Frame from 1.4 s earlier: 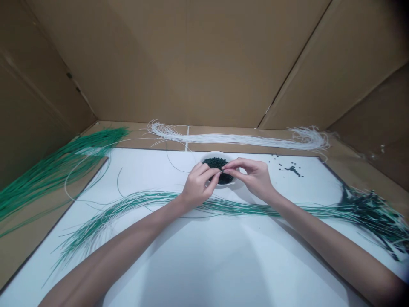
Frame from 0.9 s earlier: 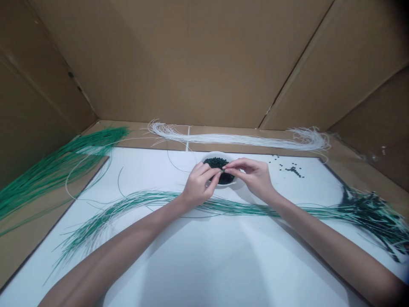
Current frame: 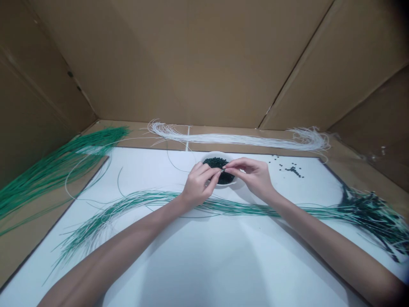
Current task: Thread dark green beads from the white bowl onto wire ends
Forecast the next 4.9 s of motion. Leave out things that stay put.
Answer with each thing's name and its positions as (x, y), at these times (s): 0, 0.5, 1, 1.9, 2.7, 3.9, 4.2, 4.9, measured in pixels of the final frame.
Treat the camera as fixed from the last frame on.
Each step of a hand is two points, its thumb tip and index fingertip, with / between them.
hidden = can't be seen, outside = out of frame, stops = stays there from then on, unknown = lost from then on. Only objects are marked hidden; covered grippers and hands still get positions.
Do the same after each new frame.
left hand: (219, 175)/(222, 173) (219, 175)/(221, 175) (219, 177)/(221, 178) (218, 176)/(220, 177) (218, 177)/(220, 177) (221, 177)/(224, 171) (215, 174)/(217, 172) (214, 168)/(216, 167)

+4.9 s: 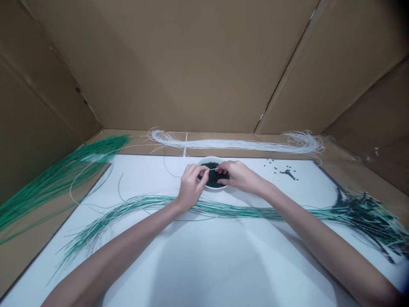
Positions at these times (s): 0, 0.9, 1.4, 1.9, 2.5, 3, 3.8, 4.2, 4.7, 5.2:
right hand: (219, 180)/(216, 175) (216, 170)/(214, 172) (214, 178)/(213, 180) (218, 172)/(214, 171) stops

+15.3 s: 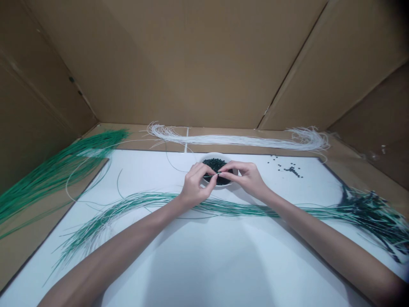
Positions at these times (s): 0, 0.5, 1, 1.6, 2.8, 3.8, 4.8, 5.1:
left hand: (216, 176)/(215, 178) (216, 177)/(216, 178) (216, 177)/(216, 178) (216, 176)/(218, 171) (214, 173)/(217, 170) (213, 171)/(215, 166) (212, 172)/(214, 170) (212, 174)/(215, 171)
right hand: (222, 174)/(220, 173) (222, 174)/(220, 174) (222, 174)/(220, 174) (224, 172)/(219, 172) (229, 168)/(227, 171) (222, 174)/(220, 172) stops

